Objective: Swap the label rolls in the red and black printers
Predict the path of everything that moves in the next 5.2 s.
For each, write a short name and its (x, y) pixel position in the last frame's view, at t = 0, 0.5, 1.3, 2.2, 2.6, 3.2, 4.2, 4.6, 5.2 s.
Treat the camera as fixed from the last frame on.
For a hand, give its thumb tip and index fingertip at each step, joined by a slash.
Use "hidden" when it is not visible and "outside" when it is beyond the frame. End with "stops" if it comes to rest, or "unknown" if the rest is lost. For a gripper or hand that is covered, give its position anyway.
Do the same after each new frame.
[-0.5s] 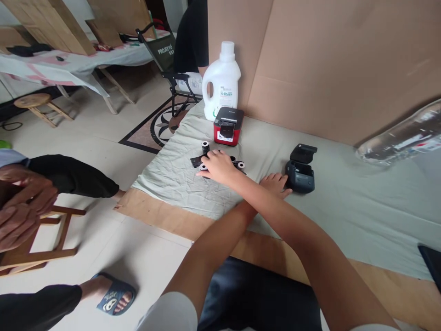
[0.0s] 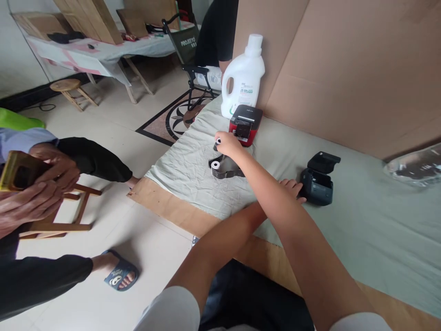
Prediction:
black label roll with loose strip: (218, 142) (299, 163) (329, 179) (334, 196) (330, 198) (322, 194) (325, 179) (326, 179) (319, 179)
left hand: (305, 200)/(302, 188) (303, 199)/(302, 187) (309, 194)/(304, 172) (313, 200)/(319, 196) (312, 201)/(320, 198) (312, 201)/(322, 187) (313, 197)/(311, 181) (314, 210)/(320, 203) (307, 215)/(318, 208)
right hand: (219, 148)/(214, 142) (306, 167)/(296, 151) (348, 191)/(332, 172) (355, 211)/(328, 187) (353, 207)/(324, 188) (337, 191)/(313, 192) (329, 184)/(323, 180) (329, 182)/(324, 176) (320, 180)/(316, 172)

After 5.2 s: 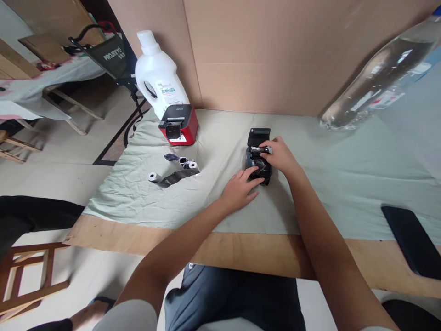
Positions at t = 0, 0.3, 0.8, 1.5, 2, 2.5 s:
black label roll with loose strip: (259, 154) (259, 158) (261, 160) (261, 168) (261, 172) (262, 175)
left hand: (257, 191)/(264, 181) (254, 187)/(258, 184) (258, 187)/(263, 178) (258, 188)/(260, 186) (258, 187)/(261, 186) (253, 182)/(257, 175)
right hand: (262, 154)/(258, 148) (262, 155)/(263, 148) (259, 157)/(267, 148) (266, 146)/(262, 142) (256, 158)/(255, 147) (259, 156)/(272, 145)

